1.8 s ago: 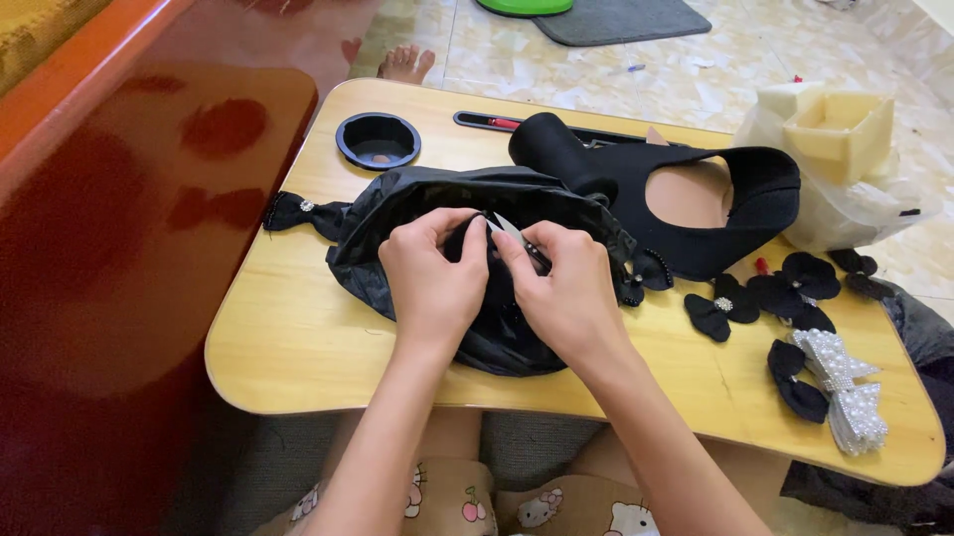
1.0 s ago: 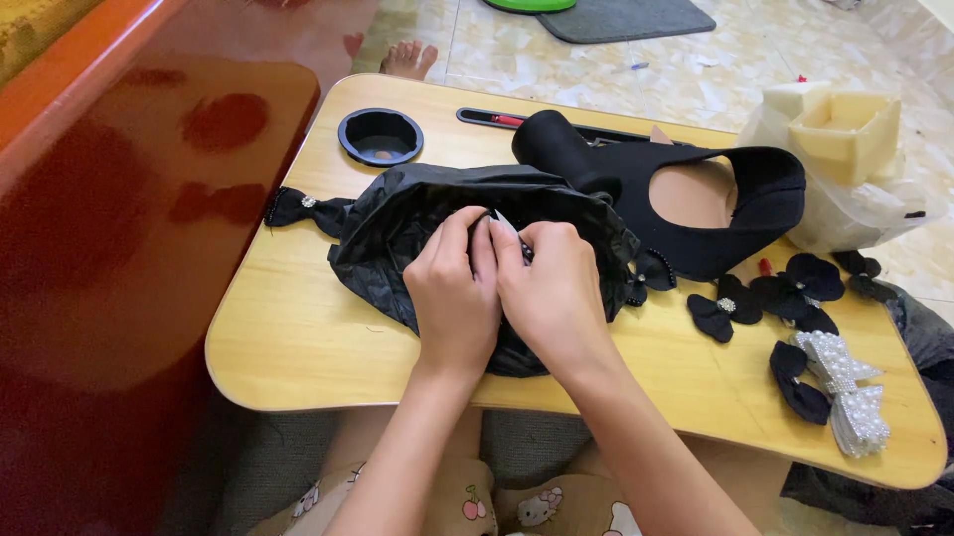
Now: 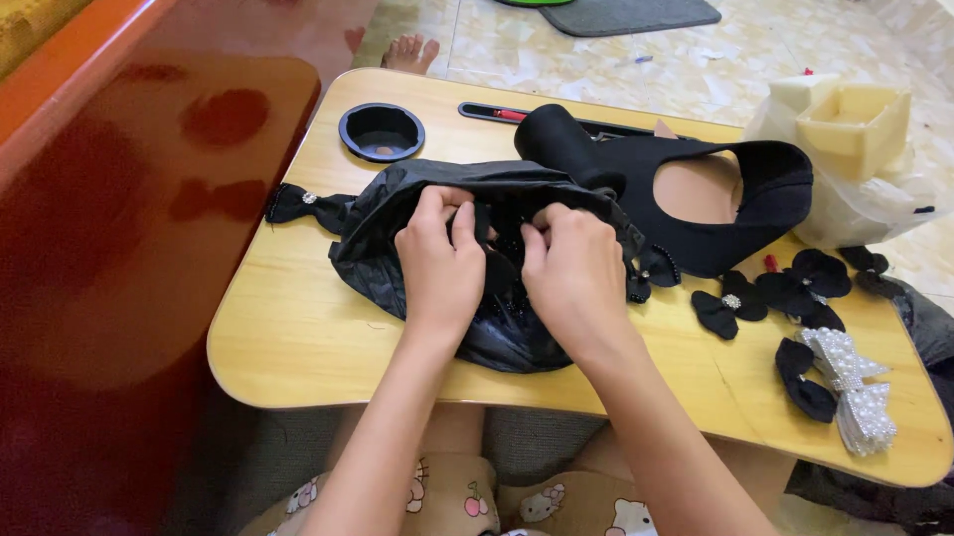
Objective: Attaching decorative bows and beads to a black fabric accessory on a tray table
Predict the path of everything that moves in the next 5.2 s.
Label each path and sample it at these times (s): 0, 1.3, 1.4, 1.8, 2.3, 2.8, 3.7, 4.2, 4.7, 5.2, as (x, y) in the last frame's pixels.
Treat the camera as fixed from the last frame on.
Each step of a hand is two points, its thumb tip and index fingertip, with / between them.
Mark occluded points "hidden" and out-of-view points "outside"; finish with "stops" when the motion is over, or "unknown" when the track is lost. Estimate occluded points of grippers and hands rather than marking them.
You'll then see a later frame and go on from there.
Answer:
black fabric bow with a single pearl: (489, 243) (523, 227) (532, 221) (530, 252) (534, 266) (522, 261) (474, 260) (485, 254) (490, 275) (486, 282)
left hand: (465, 206)/(475, 202) (546, 176)/(547, 182) (565, 174)/(555, 183) (507, 209)/(468, 223) (416, 240)/(388, 251) (526, 235)/(526, 209) (475, 223)/(470, 219) (483, 221)/(477, 215) (483, 246)/(482, 226) (486, 250)/(485, 229)
right hand: (533, 229)/(538, 234) (551, 182)/(551, 196) (562, 175)/(563, 187) (541, 198)/(541, 218) (537, 215)/(540, 234) (532, 207)/(529, 226) (500, 213)/(493, 221) (545, 200)/(547, 221) (503, 241)/(503, 234) (498, 235)/(496, 242)

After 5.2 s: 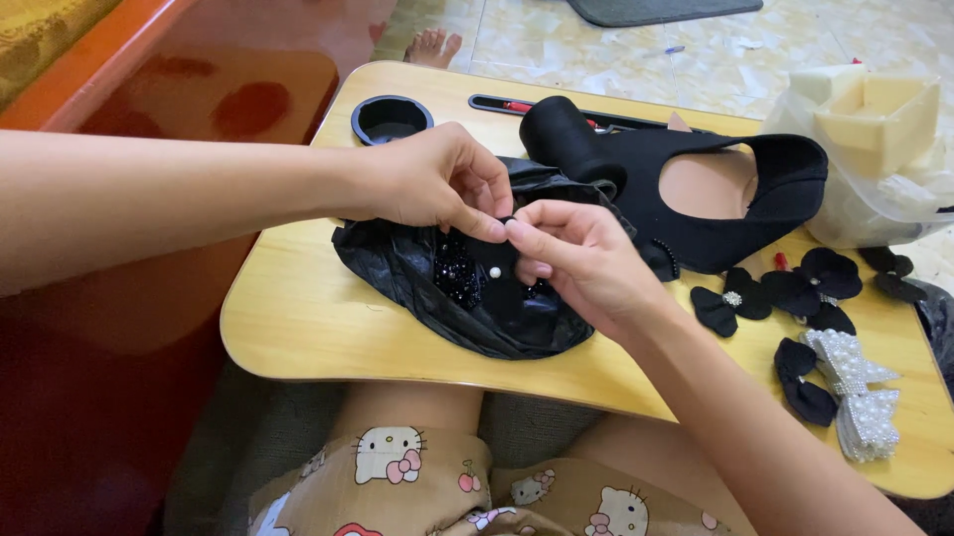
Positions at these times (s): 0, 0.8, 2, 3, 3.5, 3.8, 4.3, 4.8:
black fabric bow with a single pearl: (496, 271) (497, 254) (467, 261) (511, 233) (522, 232) (505, 242) (504, 226) (443, 239)
left hand: (497, 240)/(498, 219) (490, 223)/(492, 207) (465, 234)/(464, 217) (502, 205)/(498, 193) (508, 208)/(506, 212) (490, 213)/(493, 214) (497, 206)/(500, 205) (439, 210)/(444, 205)
right hand: (507, 225)/(506, 232) (512, 233)/(508, 219) (527, 209)/(534, 201) (529, 203)/(515, 197) (521, 209)/(526, 217) (509, 217)/(509, 237) (530, 199)/(522, 222) (529, 197)/(534, 185)

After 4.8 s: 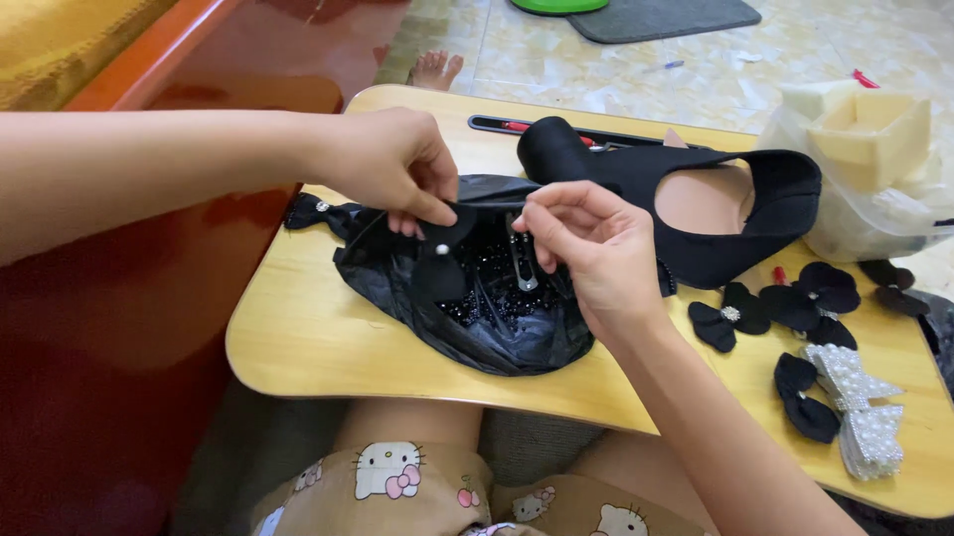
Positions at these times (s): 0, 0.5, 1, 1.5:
black fabric bow with a single pearl: (443, 250) (424, 259) (499, 245) (488, 240)
left hand: (438, 222)/(443, 217) (421, 232)/(425, 227) (488, 215)/(494, 224) (479, 209)/(481, 220)
right hand: (526, 209)/(531, 196) (533, 203)/(525, 206) (511, 224)/(509, 246) (551, 198)/(540, 203)

